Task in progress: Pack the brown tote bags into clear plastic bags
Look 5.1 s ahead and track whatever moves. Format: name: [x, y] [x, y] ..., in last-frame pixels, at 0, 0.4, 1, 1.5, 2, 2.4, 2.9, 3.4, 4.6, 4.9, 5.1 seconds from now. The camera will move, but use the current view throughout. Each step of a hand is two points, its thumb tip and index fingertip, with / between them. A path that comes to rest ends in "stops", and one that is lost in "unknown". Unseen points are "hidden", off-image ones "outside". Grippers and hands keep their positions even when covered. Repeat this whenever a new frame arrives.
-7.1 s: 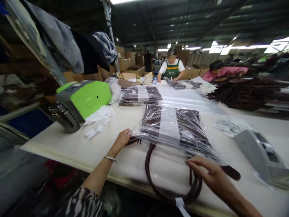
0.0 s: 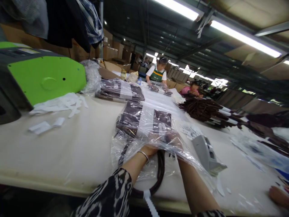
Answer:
clear plastic bag: hidden hidden hidden [148, 146] [146, 147] [147, 145] [145, 147] [143, 151] stops

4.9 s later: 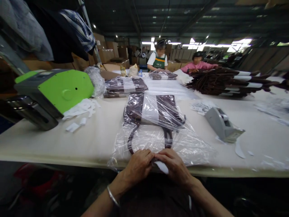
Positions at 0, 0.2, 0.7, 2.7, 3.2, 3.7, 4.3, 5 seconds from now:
left hand: [152, 165]/[155, 158] [157, 166]/[157, 158] [146, 161]/[147, 158] unknown
right hand: [160, 160]/[154, 155] [159, 152]/[156, 148] [157, 154]/[153, 150] [141, 124]/[140, 116] [145, 125]/[141, 118] [142, 126]/[139, 118] [143, 127]/[140, 119] [142, 128]/[139, 119]

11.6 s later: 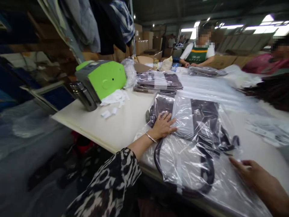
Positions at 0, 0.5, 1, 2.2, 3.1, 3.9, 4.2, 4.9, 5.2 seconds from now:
clear plastic bag: [187, 143] [179, 142] [176, 141] stops
white barcode label: hidden hidden hidden [284, 200] outside [261, 192] [243, 182] [212, 162] [207, 154]
white barcode label: hidden hidden hidden [251, 191] [262, 190] [238, 181] [220, 172] [205, 168] [214, 166]
left hand: [177, 127]/[176, 117] [158, 146]/[163, 133] [191, 151]/[209, 148] [283, 202]/[288, 184] outside [272, 206]/[262, 193] [251, 188]/[244, 185] [219, 165]/[216, 169] [213, 157]/[210, 159]

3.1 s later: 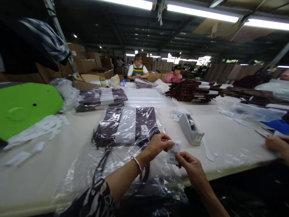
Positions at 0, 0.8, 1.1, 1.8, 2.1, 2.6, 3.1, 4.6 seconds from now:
white barcode label: [173, 151] [159, 155] [150, 156] [137, 152] [134, 148] [143, 157] [145, 156] [130, 173]
white barcode label: [173, 153] [162, 156] [153, 156] [144, 160] [150, 154] [180, 144] stops
grey tape dispenser: [191, 129] [191, 129] [191, 129] [191, 129] [191, 129] [191, 129] [188, 129] [174, 133]
left hand: [175, 144]/[171, 141] [161, 161]/[160, 156] [151, 157]/[150, 157] [138, 152]/[142, 156] [135, 149]/[139, 151] [145, 154]/[144, 157] [147, 155]/[146, 158] [137, 161]/[140, 166]
right hand: [176, 155]/[176, 160] [166, 151]/[165, 157] [156, 149]/[155, 156] [147, 155]/[146, 152] [156, 147]/[157, 152] [196, 138]/[202, 139] [188, 134]/[196, 136] [136, 176]/[131, 162]

